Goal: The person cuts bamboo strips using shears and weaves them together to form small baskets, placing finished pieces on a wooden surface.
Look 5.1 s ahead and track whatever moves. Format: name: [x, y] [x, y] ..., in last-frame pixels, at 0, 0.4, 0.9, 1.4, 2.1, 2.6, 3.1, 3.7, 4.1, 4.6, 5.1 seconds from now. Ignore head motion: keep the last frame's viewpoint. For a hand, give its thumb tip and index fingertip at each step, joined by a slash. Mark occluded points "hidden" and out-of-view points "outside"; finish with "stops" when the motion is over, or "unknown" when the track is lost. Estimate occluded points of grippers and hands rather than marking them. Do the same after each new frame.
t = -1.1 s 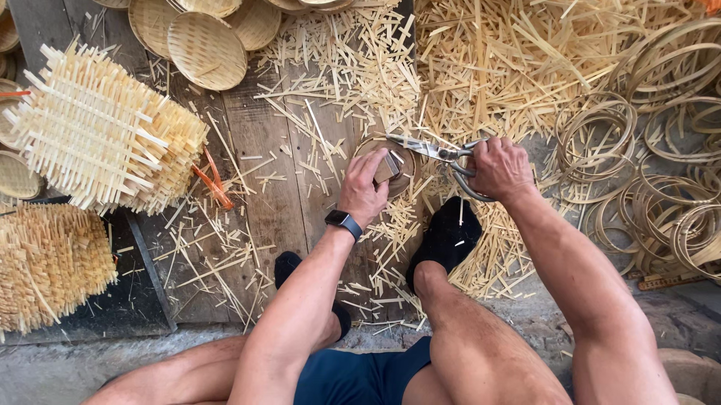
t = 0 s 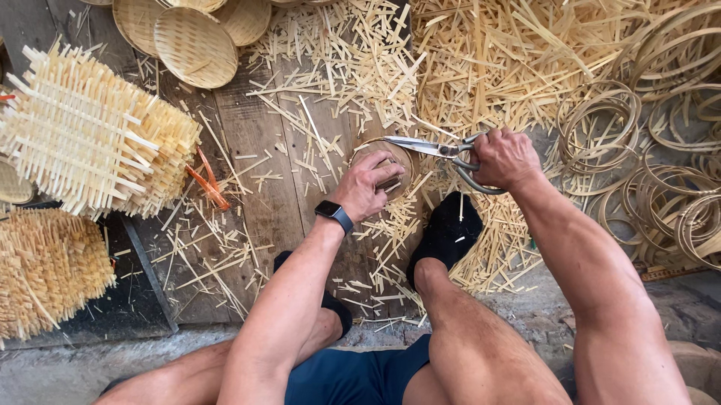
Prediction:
metal shears: [447, 152] [501, 118] [487, 116] stops
round wooden mold with block handle: [384, 171] [386, 172] [402, 182] [394, 166] [409, 174] [401, 181] [426, 171] [364, 165] [364, 169] [369, 169] [362, 168]
small round woven bamboo basket: [382, 170] [385, 172] [400, 182] [393, 168] [393, 168] [377, 176] hidden hidden hidden hidden hidden
square woven bamboo mat: [74, 130] [74, 130] [74, 130] [74, 130] [74, 130] [74, 130] [74, 130] [74, 130] [74, 130] [103, 136] [50, 59]
left hand: [377, 190]/[402, 171] [388, 175]/[385, 142] [383, 167]/[377, 158] [372, 177]/[377, 176] [389, 188]/[379, 174] [363, 151]/[372, 155] outside [340, 161]/[332, 147] [124, 158]/[54, 147] [92, 181]/[89, 185] [35, 128]/[47, 133]
right hand: [479, 157]/[492, 151] [502, 156]/[530, 130] [423, 171]/[427, 171] [417, 182]/[418, 184] [414, 176]/[413, 173] [406, 194]/[413, 178] [437, 179]/[431, 180] [394, 167]/[387, 164] [397, 175]/[393, 177] [402, 180]/[401, 185] [405, 167]/[403, 169]

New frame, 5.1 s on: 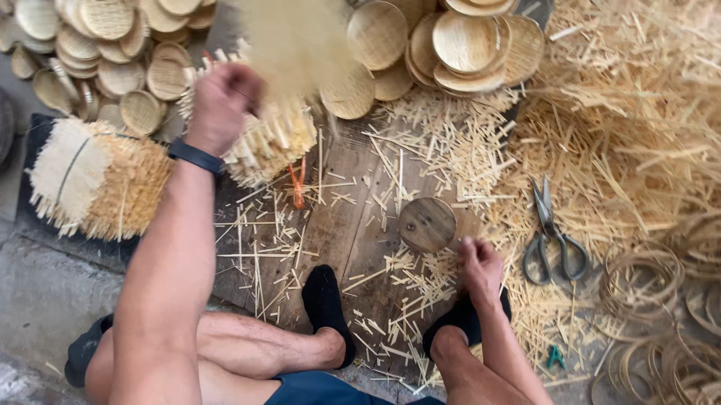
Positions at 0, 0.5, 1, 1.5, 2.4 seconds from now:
square woven bamboo mat: [295, 47] [436, 221] [430, 217] [441, 214] [441, 214]
left hand: [252, 79]/[255, 86] [401, 222]/[383, 206] [401, 218]/[398, 208] [392, 202]/[381, 186] [493, 229]/[501, 238]
right hand: [466, 239]/[460, 241] [463, 231]/[468, 226] [458, 226]/[469, 218] [603, 286]/[617, 287] [508, 262]/[517, 236]

